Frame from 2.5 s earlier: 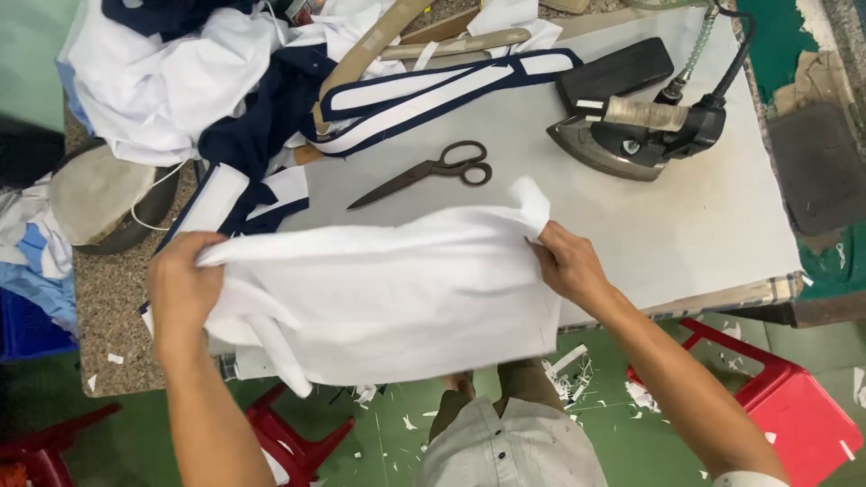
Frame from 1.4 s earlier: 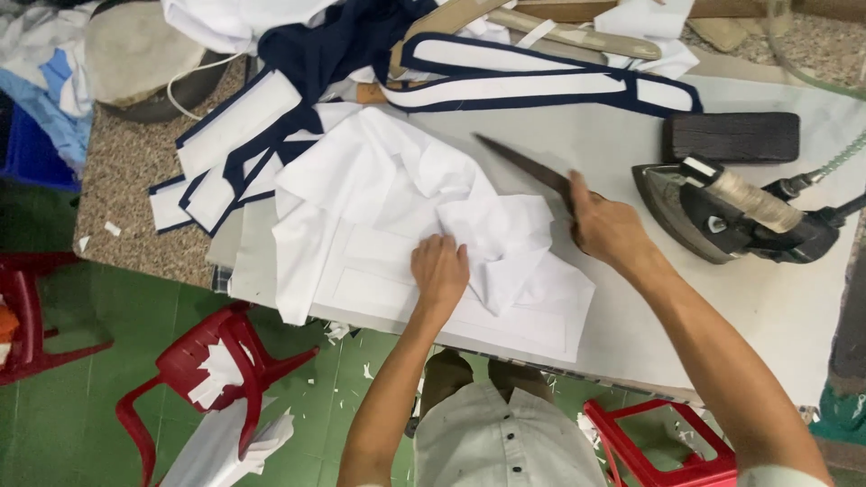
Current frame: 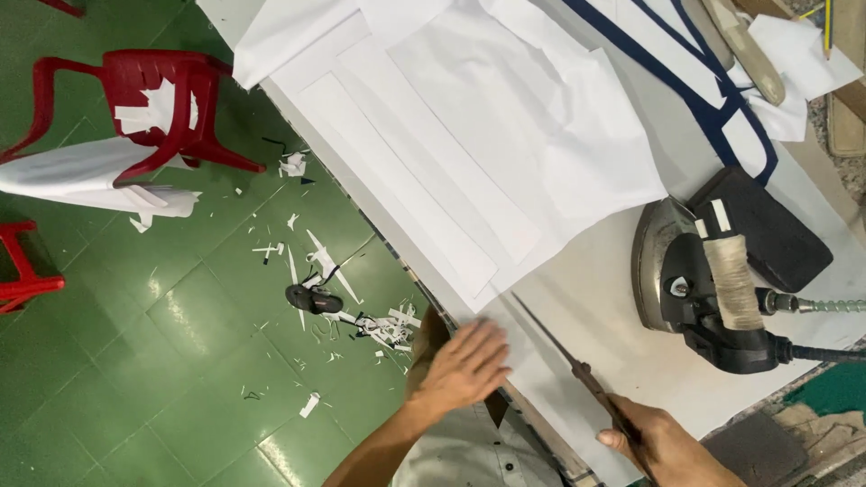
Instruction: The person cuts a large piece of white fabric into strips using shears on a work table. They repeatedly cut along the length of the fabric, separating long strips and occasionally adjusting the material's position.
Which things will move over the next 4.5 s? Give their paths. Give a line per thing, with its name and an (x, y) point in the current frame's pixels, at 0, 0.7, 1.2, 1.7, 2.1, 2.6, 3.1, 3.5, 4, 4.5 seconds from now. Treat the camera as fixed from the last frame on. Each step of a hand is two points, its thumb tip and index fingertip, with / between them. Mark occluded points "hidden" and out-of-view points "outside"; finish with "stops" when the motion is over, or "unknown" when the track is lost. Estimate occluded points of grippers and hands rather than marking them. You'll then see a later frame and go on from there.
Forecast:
large dark tailor shears: (582, 371) (563, 332) (553, 335) (552, 334) (534, 300) (505, 257) (473, 226) (448, 195) (444, 186) (420, 160)
left hand: (514, 371)/(512, 342) (490, 327)/(463, 288) (489, 327)/(464, 289) (490, 328)/(463, 288) (484, 302)/(452, 255) (484, 303)/(453, 255) (480, 302)/(451, 255) (411, 211)/(376, 165) stops
right hand: (600, 424)/(584, 405) (595, 383)/(577, 381) (574, 391)/(564, 391) (574, 389)/(567, 387) (560, 352)/(552, 346) (531, 310)/(532, 311) (499, 281)/(511, 295) (470, 236)/(495, 248) (464, 225)/(494, 245) (451, 206)/(471, 231)

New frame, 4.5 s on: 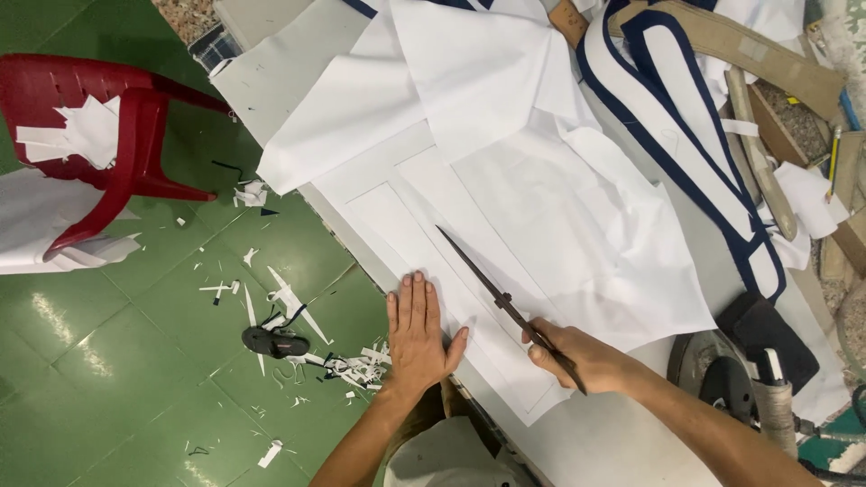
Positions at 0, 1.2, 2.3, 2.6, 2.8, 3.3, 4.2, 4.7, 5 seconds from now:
large dark tailor shears: (502, 300) (445, 238) (301, 313) (246, 304) (239, 283) (268, 230) (298, 209) (335, 185) (338, 194)
left hand: (467, 329)/(433, 284) (462, 324)/(426, 282) (325, 106)/(333, 49) (293, 172)/(322, 142) (294, 179)/(338, 147) (298, 166)/(333, 143) (382, 137)/(409, 127) (439, 89)/(436, 89) (440, 91)/(438, 89)
right hand: (526, 341)/(529, 348) (460, 280)/(473, 292) (252, 356)/(251, 359) (190, 343)/(184, 358) (193, 300)/(182, 312) (206, 249)/(202, 255) (243, 229)/(234, 222) (293, 205)/(273, 198) (298, 220)/(266, 225)

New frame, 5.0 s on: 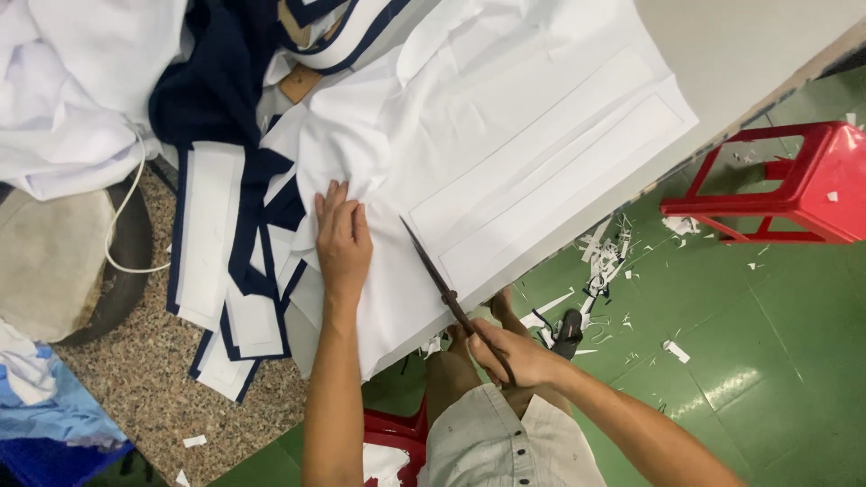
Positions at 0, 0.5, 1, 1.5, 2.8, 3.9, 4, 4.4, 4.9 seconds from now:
large white fabric piece: (467, 142) (485, 135) stops
large dark tailor shears: (449, 298) (735, 246) (773, 189) (750, 182) (703, 120) outside outside outside (743, 25)
left hand: (361, 204)/(359, 205) (402, 205)/(363, 179) (654, 195)/(616, 162) (646, 194)/(616, 165) (624, 142)/(569, 115) (660, 99)/(607, 90) (683, 69)/(629, 71) (695, 102)/(646, 128) (697, 107)/(647, 141)
right hand: (472, 334)/(474, 357) (762, 296)/(724, 299) (835, 219)/(788, 237) (797, 212)/(772, 229) (751, 136)/(731, 158) outside outside outside outside/(791, 9)

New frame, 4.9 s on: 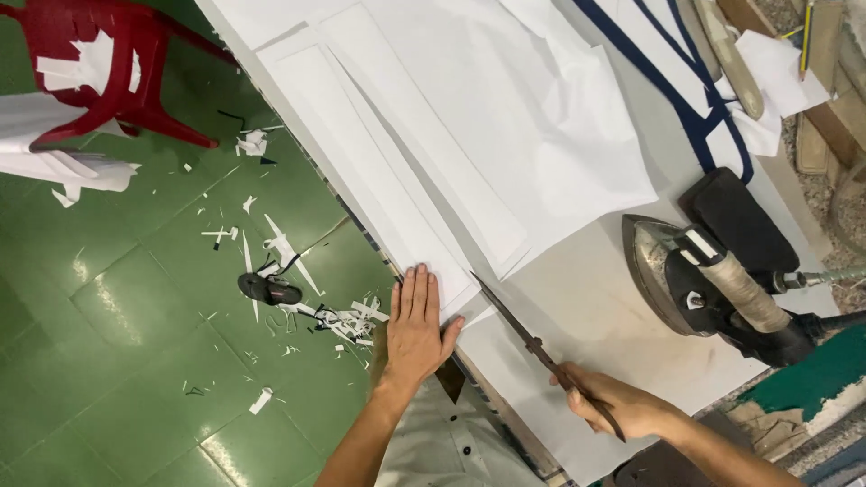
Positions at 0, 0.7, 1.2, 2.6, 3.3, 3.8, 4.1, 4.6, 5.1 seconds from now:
large white fabric piece: (440, 95) (440, 95) (439, 94) (450, 103) (452, 112) (450, 112) (446, 112) (440, 104) (444, 99)
large dark tailor shears: (534, 346) (523, 339) (591, 322) (522, 370) (482, 341) (485, 339) (481, 325) (515, 359) (507, 343)
left hand: (463, 316)/(433, 274) (453, 306)/(436, 274) (427, 276)/(450, 265) (430, 301)/(432, 296) (432, 274)/(436, 279) (431, 275)/(436, 281) (430, 279)/(437, 282) (437, 274)/(426, 268) (430, 278)/(424, 269)
right hand: (570, 392)/(548, 390) (545, 385)/(529, 385) (601, 380)/(572, 358) (553, 419)/(530, 407) (499, 394)/(495, 384) (500, 389)/(499, 382) (500, 373)/(490, 356) (555, 401)/(529, 408) (542, 386)/(522, 389)

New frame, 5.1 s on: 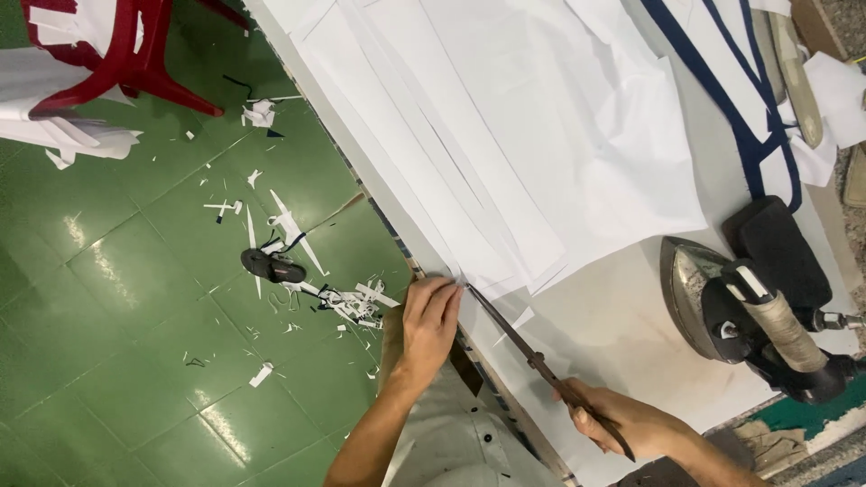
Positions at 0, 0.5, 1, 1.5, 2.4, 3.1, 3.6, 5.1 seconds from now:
large white fabric piece: (494, 108) (492, 109) (487, 109) (488, 95) (482, 80) stops
large dark tailor shears: (536, 361) (504, 333) (483, 306) (474, 283) (433, 215) (421, 192) (402, 170) (349, 108)
thin white fabric strip: hidden hidden hidden hidden (410, 205) (404, 197) (391, 185) (375, 160)
left hand: (461, 292)/(456, 282) (456, 282)/(452, 275) (457, 282)/(453, 276) (455, 286)/(454, 278) (454, 286)/(450, 279) (450, 285)/(447, 277) (448, 284)/(446, 277) (473, 282)/(466, 229)
right hand: (574, 412)/(546, 406) (538, 384)/(516, 383) (505, 354)/(491, 352) (499, 326)/(486, 329) (453, 253)/(451, 272) (441, 228)/(443, 253) (416, 205)/(438, 234) (366, 137)/(398, 178)

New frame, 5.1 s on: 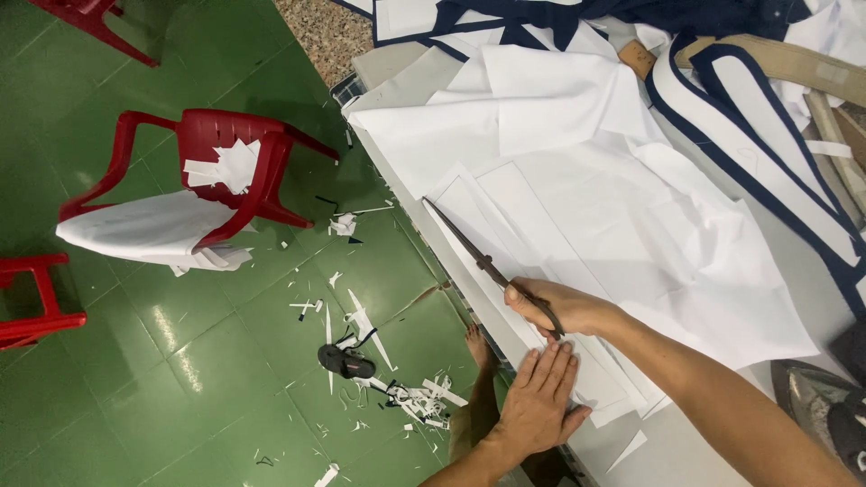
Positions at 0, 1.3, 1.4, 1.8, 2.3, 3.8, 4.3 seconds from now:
large dark tailor shears: (483, 262) outside outside outside (783, 467) (709, 453) (712, 455)
steam iron with wrapped handle: (828, 419) outside outside outside outside stops
thin white fabric strip: (487, 291) (733, 119) (678, 230) stops
left hand: (590, 408)/(576, 354) (747, 354)/(754, 324) (701, 402)/(693, 365) (663, 449)/(654, 388) (655, 444)/(649, 383) (658, 452)/(635, 395) (658, 452)/(633, 396)
right hand: (503, 290)/(522, 315) outside outside outside outside outside outside

